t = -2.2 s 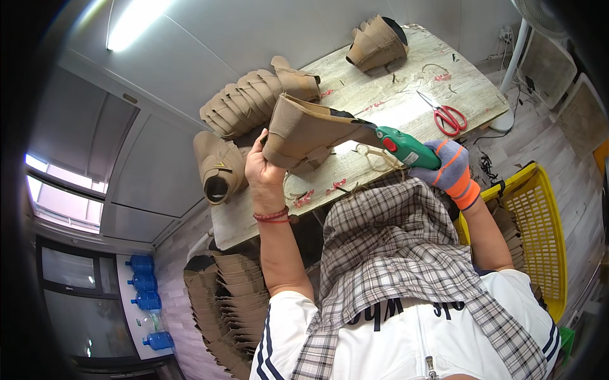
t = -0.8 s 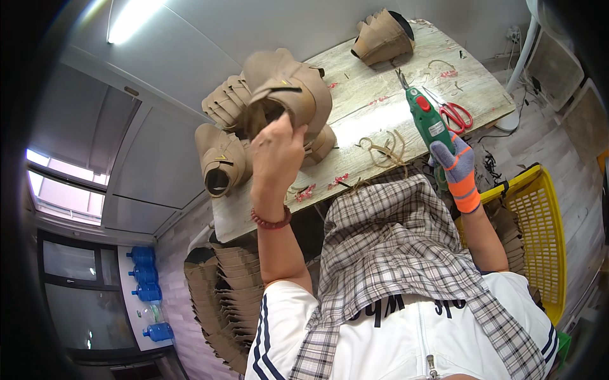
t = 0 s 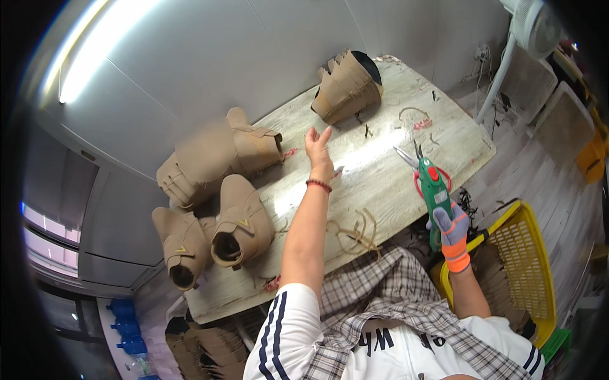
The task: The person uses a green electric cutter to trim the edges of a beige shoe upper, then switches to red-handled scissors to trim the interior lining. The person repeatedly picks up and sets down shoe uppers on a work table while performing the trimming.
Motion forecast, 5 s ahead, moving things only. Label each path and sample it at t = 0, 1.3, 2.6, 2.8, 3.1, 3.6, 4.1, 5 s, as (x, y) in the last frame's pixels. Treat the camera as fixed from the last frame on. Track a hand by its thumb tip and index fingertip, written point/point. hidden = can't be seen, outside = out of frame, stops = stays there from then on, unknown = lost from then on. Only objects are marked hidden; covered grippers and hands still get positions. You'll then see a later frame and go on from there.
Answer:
green electric cutter: (434, 190) (362, 255) (392, 232) (391, 241) (387, 243) (379, 247) (383, 238) (424, 198)
beige shoe upper: hidden (286, 216) (263, 230) (263, 227) (272, 222) (283, 223) (273, 220) (234, 249)
left hand: (329, 127)/(315, 124) (285, 255)/(274, 238) (213, 229)/(222, 214) (216, 226)/(224, 213) (225, 221)/(234, 209) (236, 221)/(250, 202) (279, 261)/(276, 243) (341, 196)/(324, 185)
right hand: (433, 208)/(432, 205) (367, 282)/(380, 261) (393, 260)/(411, 235) (391, 266)/(410, 239) (390, 270)/(409, 243) (383, 272)/(398, 245) (384, 267)/(387, 247) (425, 220)/(424, 209)

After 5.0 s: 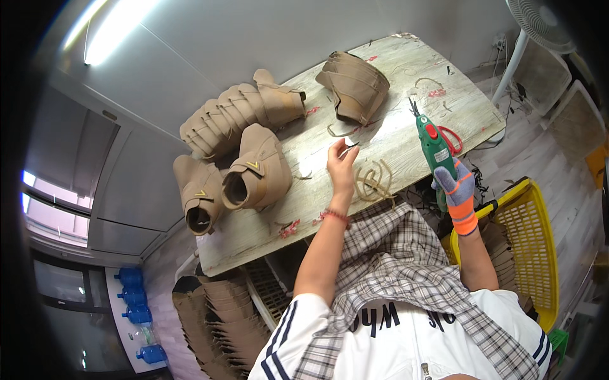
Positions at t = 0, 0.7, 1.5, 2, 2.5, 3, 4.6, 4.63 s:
green electric cutter: (435, 149) (425, 158) (401, 173) (432, 152) (410, 180) (405, 186) (430, 164) (432, 162)
beige shoe upper: (354, 100) (334, 120) (332, 137) (349, 148) (291, 155) (303, 155) (259, 163) (252, 169)
left hand: (357, 149)/(341, 139) (333, 140)/(326, 127) (349, 185)/(343, 176) (345, 200)/(342, 190) (243, 155)/(254, 142) (255, 154)/(264, 142) (256, 192)/(242, 177) (265, 189)/(251, 174)
right hand: (436, 167)/(434, 162) (423, 179)/(429, 175) (400, 196)/(406, 191) (436, 169)/(429, 165) (409, 206)/(429, 182) (406, 211)/(425, 188) (427, 185)/(432, 176) (429, 183)/(433, 175)

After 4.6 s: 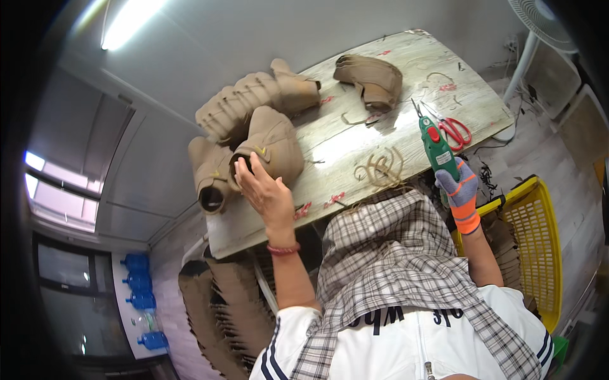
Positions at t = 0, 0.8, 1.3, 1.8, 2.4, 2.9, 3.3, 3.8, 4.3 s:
green electric cutter: (438, 150) (444, 150) (439, 148) (428, 150) (421, 159) (403, 168) (396, 178) (402, 164) (416, 153)
beige shoe upper: (373, 85) (362, 84) (345, 98) (338, 111) (328, 125) (323, 143) (324, 148) (331, 138) (350, 144)
beige shoe upper: hidden hidden hidden hidden (364, 117) (393, 100) stops
left hand: (273, 175)/(260, 159) (368, 106)/(366, 104) (340, 122)/(341, 107) (326, 141)/(327, 133) (314, 155)/(312, 137) (297, 163)/(292, 145) (310, 167)/(303, 149) (350, 182)/(344, 173) (350, 201)/(352, 191)
right hand: (434, 171)/(438, 164) (439, 167)/(443, 164) (436, 165)/(439, 164) (426, 174)/(432, 172) (421, 178)/(427, 177) (403, 192)/(416, 178) (396, 205)/(408, 189) (402, 188)/(411, 185) (421, 170)/(421, 178)

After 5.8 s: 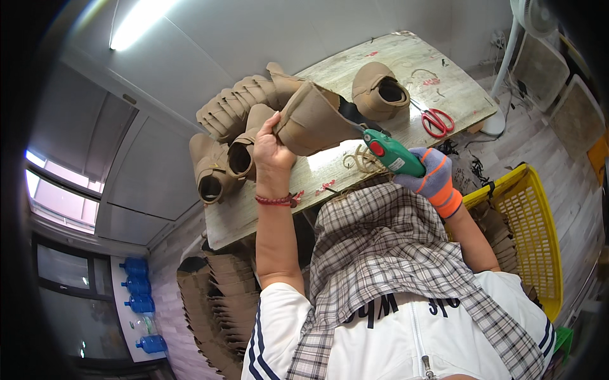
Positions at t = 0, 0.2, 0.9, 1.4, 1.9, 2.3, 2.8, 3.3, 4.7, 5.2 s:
green electric cutter: (392, 154) (403, 153) (426, 138) (453, 131) (444, 129) (441, 128) (438, 135) (433, 136) (398, 141) (413, 125)
beige shoe upper: (314, 121) (280, 107) (263, 135) (256, 133) stops
beige shoe upper: (380, 91) (380, 91) (380, 91) (380, 89) (358, 85) (352, 87) (337, 89) (303, 62) (333, 110) (352, 120)
left hand: (276, 113)/(288, 104) (267, 132)/(267, 121) (263, 143)/(249, 142) (395, 119)/(396, 108) (360, 112)/(353, 101) (344, 98)/(339, 87) (330, 90)/(321, 85) (295, 83)/(287, 74) (349, 151)/(343, 144) (348, 178)/(345, 167)
right hand: (393, 179)/(408, 156) (398, 178)/(408, 158) (420, 159)/(429, 150) (448, 146)/(451, 148) (440, 147)/(444, 149) (437, 147)/(441, 148) (433, 151)/(438, 151) (429, 155)/(435, 153) (397, 164)/(405, 161) (416, 144)/(415, 149)

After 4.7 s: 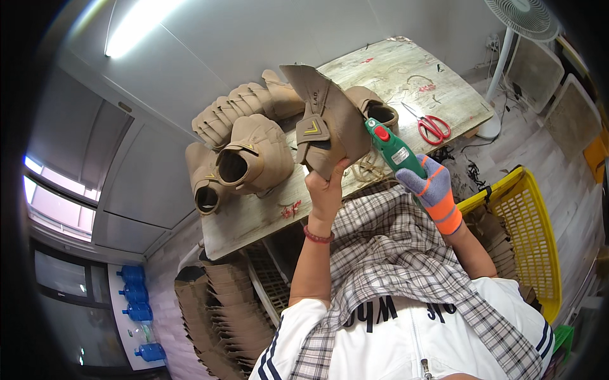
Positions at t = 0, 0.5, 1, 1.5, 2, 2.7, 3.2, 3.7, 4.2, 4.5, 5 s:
green electric cutter: (395, 150) (410, 134) (401, 160) (390, 169) (378, 173) (400, 155) (442, 132) (442, 139) (397, 161) (401, 161) (400, 156)
beige shoe upper: (330, 122) (350, 131) (287, 151) (292, 150) (298, 149) (245, 161) (260, 146) stops
beige shoe upper: (373, 106) (373, 106) (373, 106) (373, 106) (373, 106) (373, 106) (373, 106) (348, 110) (341, 130) (344, 131) (349, 132)
left hand: (347, 161)/(340, 154) (345, 188)/(342, 177) (247, 144)/(256, 134) (254, 147)/(262, 137) (264, 144)/(273, 133) (250, 167)/(228, 153) (301, 134)/(290, 129) (374, 129)/(361, 134) (336, 145)/(333, 132) (329, 146)/(326, 135) (349, 154)/(345, 142)
right hand: (395, 174)/(402, 170) (414, 153)/(413, 158) (400, 184)/(416, 163) (393, 192)/(407, 171) (381, 197)/(391, 175) (401, 178)/(405, 165) (437, 152)/(440, 152) (437, 157)/(441, 160) (398, 179)/(406, 179) stops

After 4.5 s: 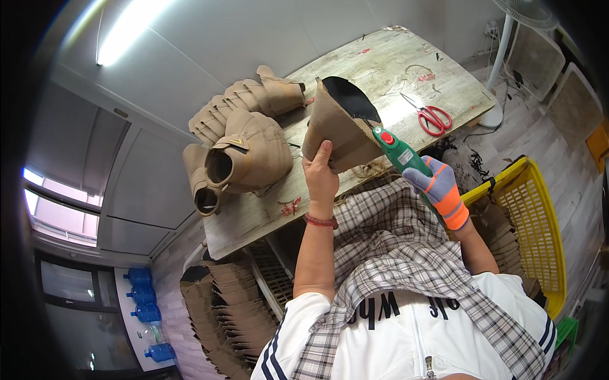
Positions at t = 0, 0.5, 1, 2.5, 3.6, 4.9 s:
green electric cutter: (401, 154) (399, 149) (411, 136) (400, 157) (443, 107) (449, 88)
beige shoe upper: (341, 125) (345, 126) (350, 121) (308, 137) (322, 106) (316, 170)
left hand: (325, 142)/(323, 130) (346, 149)/(342, 136) (356, 171)/(354, 165) (271, 130)/(285, 120) (333, 134)/(320, 132) (324, 193)/(312, 188)
right hand: (401, 173)/(410, 173) (402, 169)/(406, 171) (412, 152)/(413, 160) (402, 182)/(418, 159) (437, 115)/(448, 124) (432, 105)/(440, 99)

